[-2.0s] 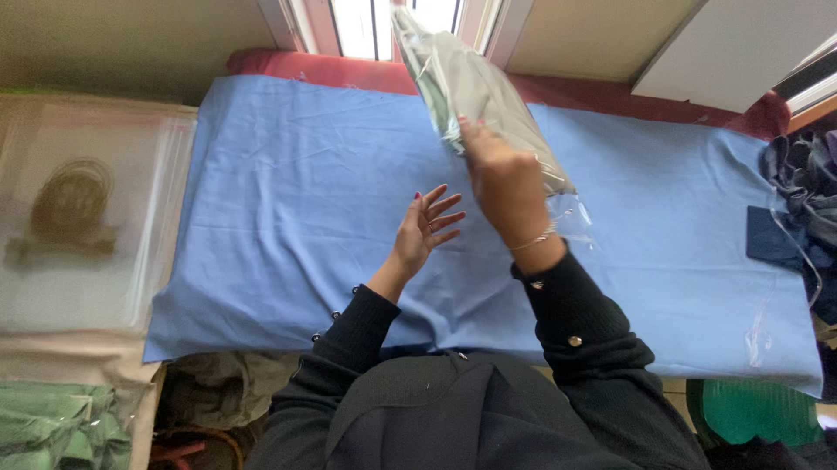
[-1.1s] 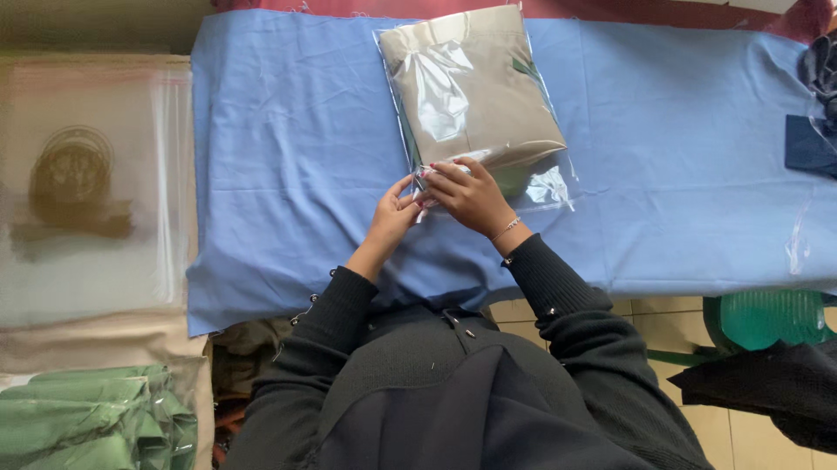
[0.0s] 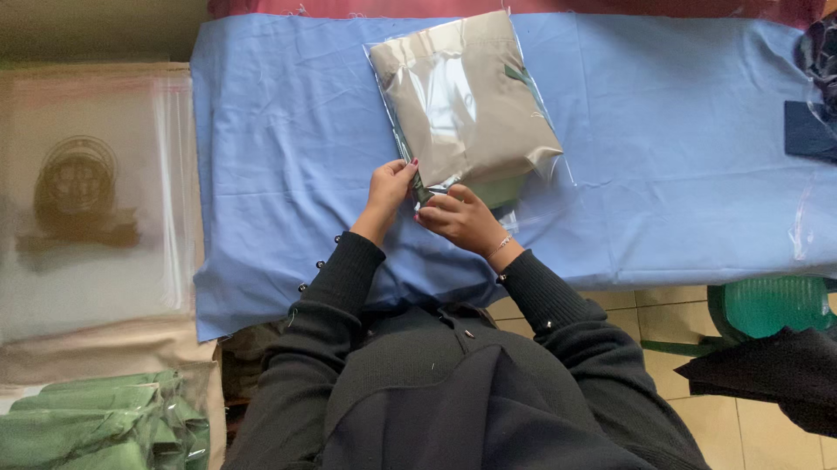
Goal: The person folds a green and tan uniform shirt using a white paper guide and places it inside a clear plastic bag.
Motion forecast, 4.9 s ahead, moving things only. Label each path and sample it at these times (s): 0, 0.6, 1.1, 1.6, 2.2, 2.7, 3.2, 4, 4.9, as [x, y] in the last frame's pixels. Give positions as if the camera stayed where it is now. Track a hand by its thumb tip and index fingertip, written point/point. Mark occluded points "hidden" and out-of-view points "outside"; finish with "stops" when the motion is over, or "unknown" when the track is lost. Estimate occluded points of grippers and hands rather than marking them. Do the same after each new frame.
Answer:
folded shirt in clear plastic bag: [467, 112] [458, 110] [452, 119] [455, 107] [460, 109] [459, 113] [460, 121] [454, 114] [345, 207]
thin clear adhesive backing strip: hidden hidden [441, 226] [587, 240] [735, 255] stops
left hand: [416, 159]/[420, 172] [390, 215]/[390, 202] [384, 221]/[373, 199] [382, 210]/[388, 181] [402, 223]/[405, 207] [403, 198]/[399, 208] [422, 207]/[393, 161] [404, 177]/[384, 158] [314, 295]/[296, 275]
right hand: [422, 216]/[422, 213] [401, 225]/[399, 216] [407, 241]/[410, 235] unknown

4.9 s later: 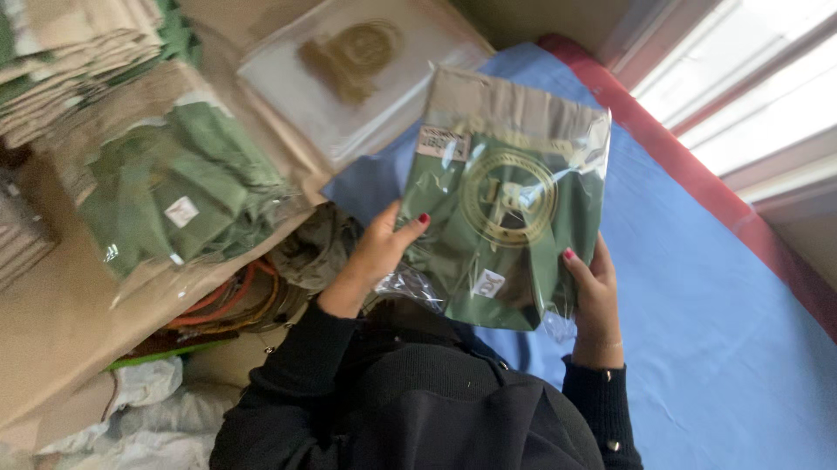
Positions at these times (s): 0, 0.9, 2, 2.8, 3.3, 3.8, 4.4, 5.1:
folded shirt in clear plastic bag: [504, 198] [186, 173] hidden hidden hidden hidden hidden [242, 182]
green and tan uniform shirt: hidden hidden outside outside hidden hidden outside [648, 406]
left hand: [424, 220]/[425, 200] [46, 220]/outside outside outside unknown
right hand: [566, 257]/[576, 221] [188, 130]/[202, 108] outside outside outside outside outside unknown

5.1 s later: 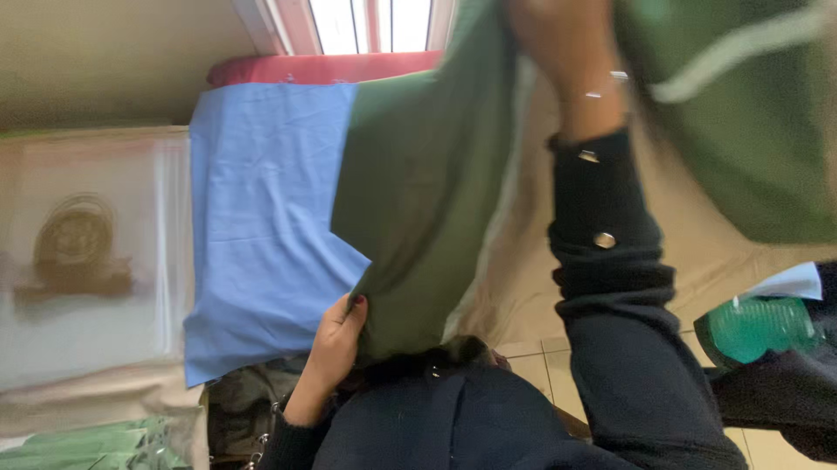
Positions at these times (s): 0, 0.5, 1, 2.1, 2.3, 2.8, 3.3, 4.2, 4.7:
green and tan uniform shirt: [523, 196] [443, 191] [420, 187] [437, 163] [436, 157] [462, 148] [463, 163] [407, 164] [387, 160]
white paper folding guide: hidden hidden outside outside outside outside outside [426, 150] [352, 133]
left hand: [361, 298]/[378, 291] [287, 261]/[276, 251] [256, 224]/[211, 194] [344, 38]/[319, 3] [394, 67]/[365, 52] [478, 63]/[446, 23] [538, 70]/[518, 33] [344, 178]/[339, 164] [224, 161]/[196, 153]

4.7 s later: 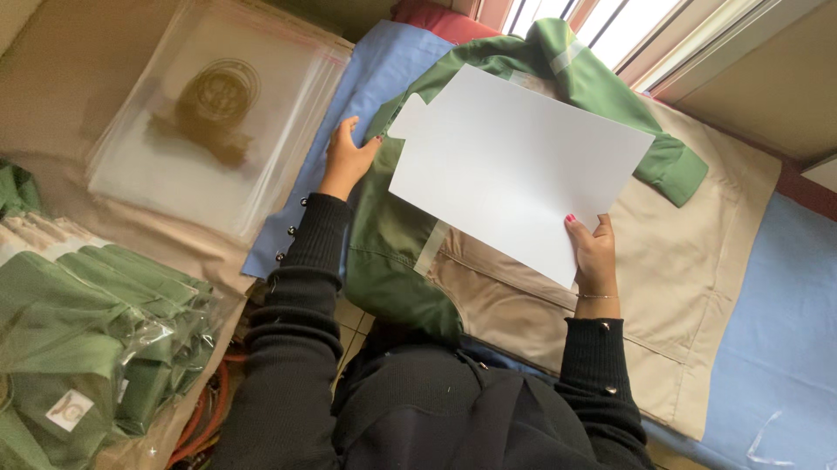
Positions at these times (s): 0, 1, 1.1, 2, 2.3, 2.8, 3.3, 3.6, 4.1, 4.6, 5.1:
green and tan uniform shirt: [549, 228] [543, 224] [541, 224] [548, 222] [560, 219] [568, 223] [566, 223] [559, 224] [553, 229] [551, 213] [626, 190]
white paper folding guide: [517, 170] [498, 169] [498, 169] [467, 169] [464, 168] [471, 168] [472, 169] [473, 167] [478, 161] stops
left hand: [379, 137]/[357, 115] [375, 143]/[371, 123] [376, 144]/[373, 123] [384, 152]/[373, 115] [392, 166]/[366, 127] [366, 253]/[351, 247] [348, 310]/[357, 282] [366, 335]/[368, 310] [368, 343]/[356, 343] [246, 306]/[260, 287] [426, 70]/[442, 48]
right hand: [570, 221]/[579, 200] [557, 201]/[564, 182] [557, 200]/[564, 181] [526, 196]/[547, 189] [525, 213]/[547, 209] [538, 214]/[559, 220] [538, 214]/[555, 223] [539, 214]/[546, 223] [479, 336]/[490, 301] [600, 385]/[598, 370] [757, 333]/[770, 325]

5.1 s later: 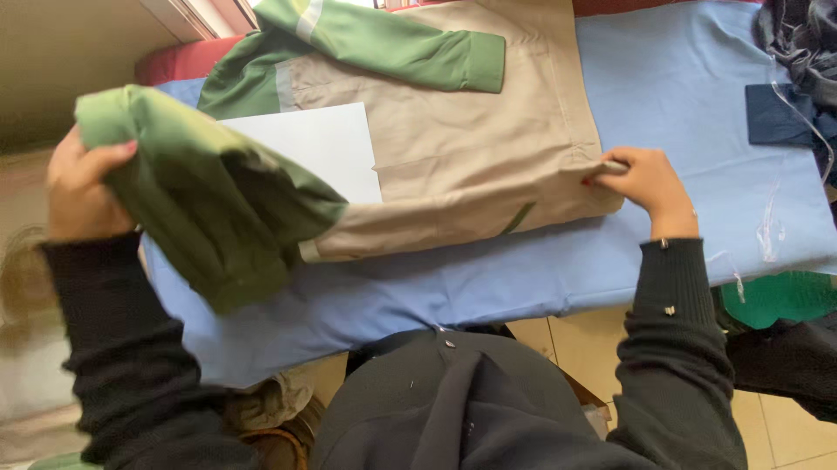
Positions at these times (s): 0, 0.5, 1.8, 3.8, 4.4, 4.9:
green and tan uniform shirt: [392, 144] [402, 141] [380, 174] [335, 196] [360, 190] [368, 197]
left hand: [128, 162]/[130, 133] [222, 235]/[173, 220] [218, 263]/[199, 260] [214, 264]/[186, 241] [226, 264]/[248, 241] [259, 184]/[249, 166]
right hand: [593, 179]/[600, 165] [597, 183]/[621, 169] [427, 234]/[430, 202] [584, 46]/[578, 49] [516, 221]/[522, 199] [317, 171]/[319, 157]

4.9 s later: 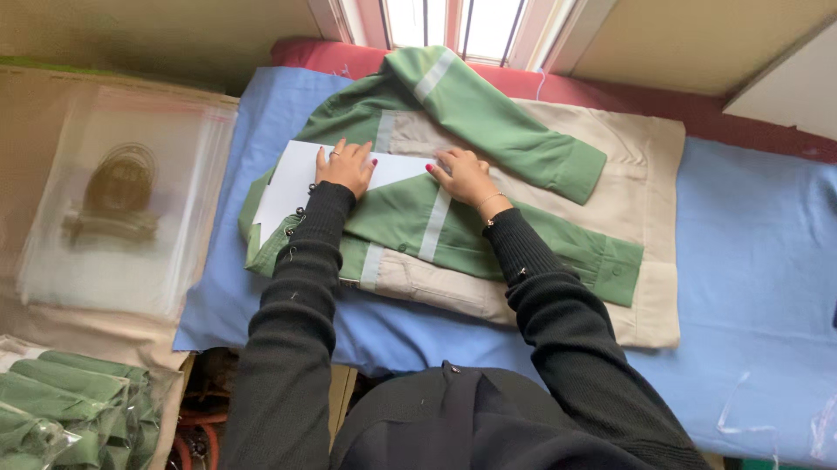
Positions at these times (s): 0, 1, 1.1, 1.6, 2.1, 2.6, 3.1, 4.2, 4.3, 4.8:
green and tan uniform shirt: [464, 209] [447, 201] [447, 192] [462, 218] [451, 226] [453, 231] [423, 214] [441, 215] [439, 214] [449, 217]
left hand: [372, 162]/[368, 143] [377, 79]/[381, 72] [366, 58]/[364, 60] [293, 157]/[300, 159] [323, 214]/[315, 188] [319, 209]/[320, 203] [292, 206]/[300, 207] [337, 181]/[321, 188] [336, 182]/[320, 191] [434, 179]/[427, 146]
right hand: [430, 169]/[434, 156] [568, 107]/[561, 101] [585, 111]/[584, 110] [680, 213]/[676, 203] [624, 228]/[618, 227] [525, 126]/[518, 110] [587, 228]/[591, 219] [624, 193]/[630, 188] [607, 204]/[621, 204] [523, 180]/[542, 155]

